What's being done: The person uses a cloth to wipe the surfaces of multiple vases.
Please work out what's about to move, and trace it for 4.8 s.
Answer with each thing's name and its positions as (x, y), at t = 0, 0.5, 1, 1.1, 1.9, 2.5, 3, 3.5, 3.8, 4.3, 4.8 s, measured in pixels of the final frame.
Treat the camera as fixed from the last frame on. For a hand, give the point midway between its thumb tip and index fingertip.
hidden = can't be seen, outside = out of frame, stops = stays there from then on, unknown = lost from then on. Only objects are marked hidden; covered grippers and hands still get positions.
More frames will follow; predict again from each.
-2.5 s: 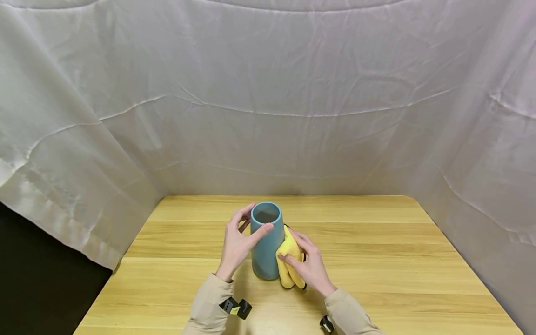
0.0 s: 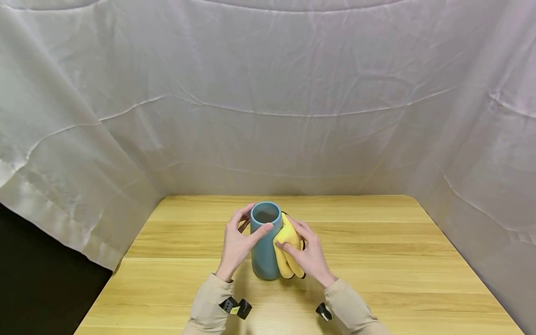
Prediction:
yellow cleaning cloth: (288, 245) (287, 237) (289, 252) (290, 256) (289, 245) (287, 236) (290, 255) (290, 254) (288, 241) (287, 235) (289, 252)
right hand: (283, 229) (281, 221) (284, 237) (284, 240) (283, 228) (281, 221) (284, 239) (284, 238) (282, 225) (281, 220) (283, 236)

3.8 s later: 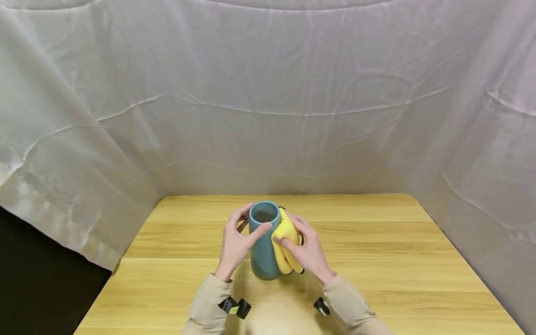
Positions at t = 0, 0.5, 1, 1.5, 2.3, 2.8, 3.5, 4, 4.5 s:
yellow cleaning cloth: (286, 240) (286, 235) (288, 251) (289, 257) (286, 236) (287, 244) (290, 256) (287, 239) (286, 236)
right hand: (281, 225) (280, 219) (282, 236) (283, 241) (280, 220) (281, 229) (283, 240) (280, 223) (279, 220)

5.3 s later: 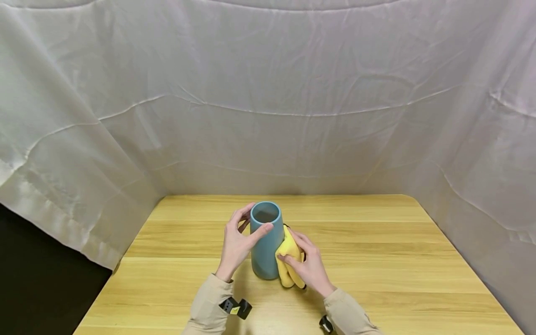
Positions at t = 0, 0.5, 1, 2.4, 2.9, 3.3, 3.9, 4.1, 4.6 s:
yellow cleaning cloth: (290, 256) (288, 246) (287, 237) (289, 252) (287, 236) (287, 239) (290, 255) (290, 255) (287, 240)
right hand: (284, 241) (282, 231) (281, 221) (283, 236) (280, 220) (281, 223) (283, 240) (283, 239) (280, 224)

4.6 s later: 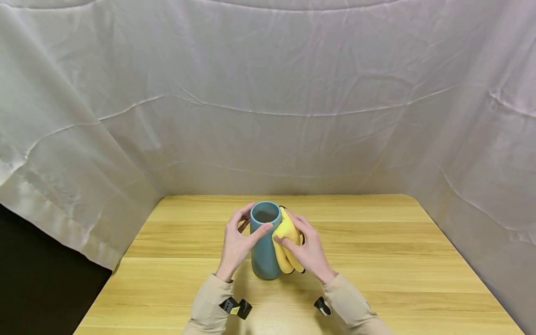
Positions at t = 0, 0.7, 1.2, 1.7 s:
yellow cleaning cloth: (287, 240) (288, 245) (289, 254) hidden
right hand: (280, 224) (282, 229) (283, 239) unknown

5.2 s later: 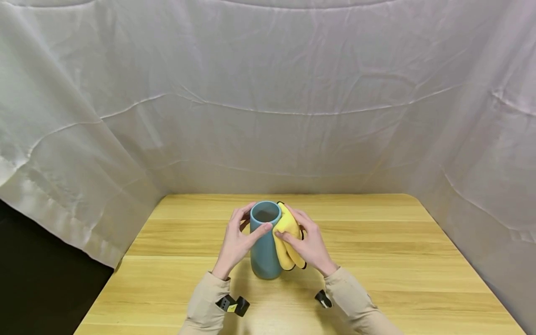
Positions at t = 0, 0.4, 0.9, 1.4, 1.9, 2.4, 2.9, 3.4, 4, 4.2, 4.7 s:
yellow cleaning cloth: (288, 235) (289, 242) (292, 254) (291, 255) (288, 235) (288, 234) (291, 245) (294, 258) (290, 245) (289, 236) (289, 235)
right hand: (281, 218) (282, 225) (284, 240) (284, 240) (281, 219) (280, 217) (282, 229) (284, 241) (282, 227) (280, 220) (280, 218)

